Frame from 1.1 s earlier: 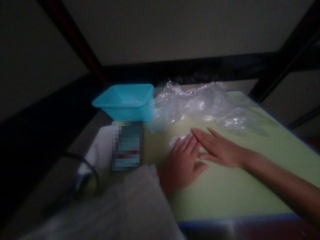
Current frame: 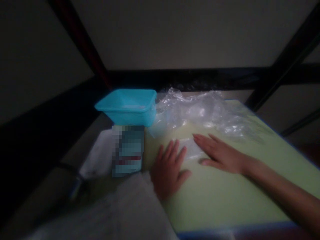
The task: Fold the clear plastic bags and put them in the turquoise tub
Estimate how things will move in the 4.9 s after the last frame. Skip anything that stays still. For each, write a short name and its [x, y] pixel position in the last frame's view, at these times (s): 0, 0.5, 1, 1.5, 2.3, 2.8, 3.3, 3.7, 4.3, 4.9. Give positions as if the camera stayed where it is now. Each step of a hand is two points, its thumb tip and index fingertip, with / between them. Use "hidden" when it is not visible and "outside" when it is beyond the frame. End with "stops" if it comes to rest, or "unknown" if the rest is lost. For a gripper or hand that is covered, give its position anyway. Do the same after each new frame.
small folded clear plastic bag: [192, 149] [193, 151] [194, 160] [190, 157] [190, 158] [190, 158] [191, 157] [191, 158] [190, 156] [190, 155]
left hand: [189, 172]/[187, 149] [182, 162]/[185, 169] [189, 170]/[193, 164] [205, 216]/[210, 180] [205, 220]/[212, 181] [205, 222]/[211, 181] [206, 221]/[212, 180] [209, 220]/[214, 182] [209, 227]/[210, 180] [207, 224]/[210, 180]
right hand: [202, 164]/[194, 139] [208, 143]/[205, 146] [208, 167]/[211, 174] [209, 151]/[201, 148] [205, 150]/[196, 143] [204, 150]/[194, 142] [203, 152]/[193, 140] [204, 184]/[186, 155] [195, 173]/[178, 151] [189, 155]/[178, 138]

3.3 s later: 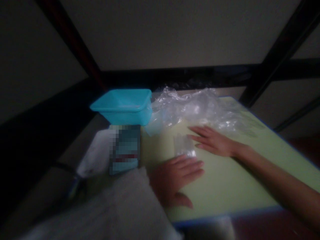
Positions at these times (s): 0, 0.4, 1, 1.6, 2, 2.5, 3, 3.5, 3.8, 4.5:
left hand: [200, 211]/[206, 174] [203, 210]/[208, 176] [203, 217]/[205, 174] [201, 214]/[205, 174] [198, 213]/[205, 174] [177, 165]/[183, 156] [182, 174]/[183, 153] [183, 178]/[184, 161] [183, 177]/[184, 166] [183, 175]/[185, 166]
right hand: [198, 148]/[188, 137] [198, 177]/[180, 150] [190, 168]/[174, 148] [185, 151]/[174, 136] unknown

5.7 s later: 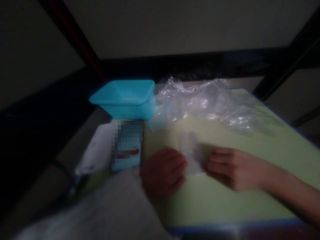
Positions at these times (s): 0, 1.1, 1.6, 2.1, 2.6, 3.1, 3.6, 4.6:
small folded clear plastic bag: [192, 155] [192, 154] [193, 147] [193, 143] stops
left hand: [188, 177]/[189, 167] [185, 166]/[188, 164] [182, 158]/[186, 159] [182, 151]/[176, 131] [184, 149]/[177, 132] [178, 141]/[177, 131] [194, 161]/[191, 139] [191, 162]/[190, 137]
right hand: [209, 173]/[212, 176] [207, 175]/[204, 169] [205, 160]/[203, 161] [198, 140]/[199, 130] [192, 165]/[188, 139] [189, 168]/[188, 138] [188, 170]/[188, 139] [197, 166]/[191, 137]

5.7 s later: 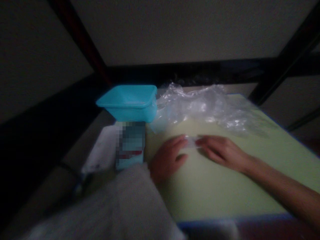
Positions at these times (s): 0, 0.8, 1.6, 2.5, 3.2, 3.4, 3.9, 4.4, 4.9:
small folded clear plastic bag: [192, 142] [193, 147] [195, 147] [195, 148] [194, 147] [193, 147] [194, 146] [192, 145] [186, 132]
left hand: [185, 155]/[190, 142] [185, 144]/[185, 152] [189, 150]/[191, 149] [190, 153]/[190, 138] [190, 152]/[188, 137] [189, 152]/[188, 136] [187, 149]/[193, 143] [189, 152]/[187, 135] [145, 114]/[140, 114]
right hand: [204, 150]/[197, 148] [199, 146]/[195, 144] [197, 147]/[195, 145] [197, 152]/[192, 139] [196, 149]/[191, 137] [197, 150]/[191, 142] [196, 147]/[191, 138] [194, 152]/[190, 140] [186, 136]/[184, 126]

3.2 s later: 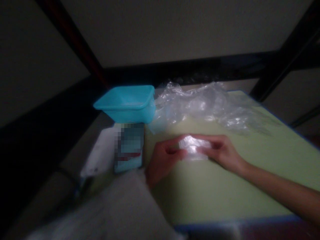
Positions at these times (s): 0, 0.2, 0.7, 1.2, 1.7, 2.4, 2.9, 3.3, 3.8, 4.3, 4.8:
small folded clear plastic bag: [194, 147] [193, 147] [193, 147] [191, 145] [185, 132] [187, 132] [198, 118] [197, 97] [181, 100] [170, 105] [167, 110]
turquoise plastic tub: [127, 103] [127, 103] [127, 103] [127, 103] [127, 103] [132, 101] [137, 99] [166, 109] [175, 112] stops
left hand: [189, 153]/[187, 137] [189, 152]/[188, 137] [187, 150]/[192, 143] [188, 152]/[186, 135] [143, 115]/[138, 115] unknown
right hand: [196, 150]/[190, 137] [196, 150]/[191, 142] [196, 148]/[190, 138] [194, 152]/[190, 140] [185, 136]/[183, 126] [187, 133]/[186, 126] [199, 116]/[198, 108] [200, 95]/[196, 84] [187, 93]/[177, 78] [175, 93]/[174, 94] [160, 106]/[161, 110]

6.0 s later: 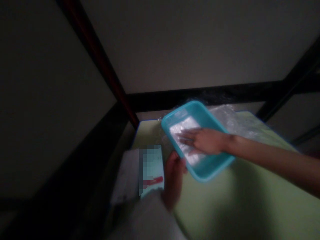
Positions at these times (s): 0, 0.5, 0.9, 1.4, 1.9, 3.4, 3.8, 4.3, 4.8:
small folded clear plastic bag: [187, 135] [182, 134] [181, 133] [167, 128] hidden [157, 126] stops
turquoise plastic tub: [198, 141] [192, 138] [190, 137] [172, 127] hidden [153, 125] stops
crumpled clear plastic bag: hidden hidden hidden hidden [250, 143] [261, 142] [251, 155] [228, 200] [231, 173]
left hand: [185, 159]/[185, 159] [183, 155]/[182, 157] [181, 153]/[179, 157] [170, 143]/[168, 143] unknown
right hand: [188, 155]/[179, 141] [189, 153]/[183, 142] [186, 149]/[180, 139] [186, 133]/[181, 126] [208, 145]/[203, 144] [245, 143]/[245, 139] [241, 148]/[239, 150] [213, 167]/[215, 170] [236, 142]/[222, 147]

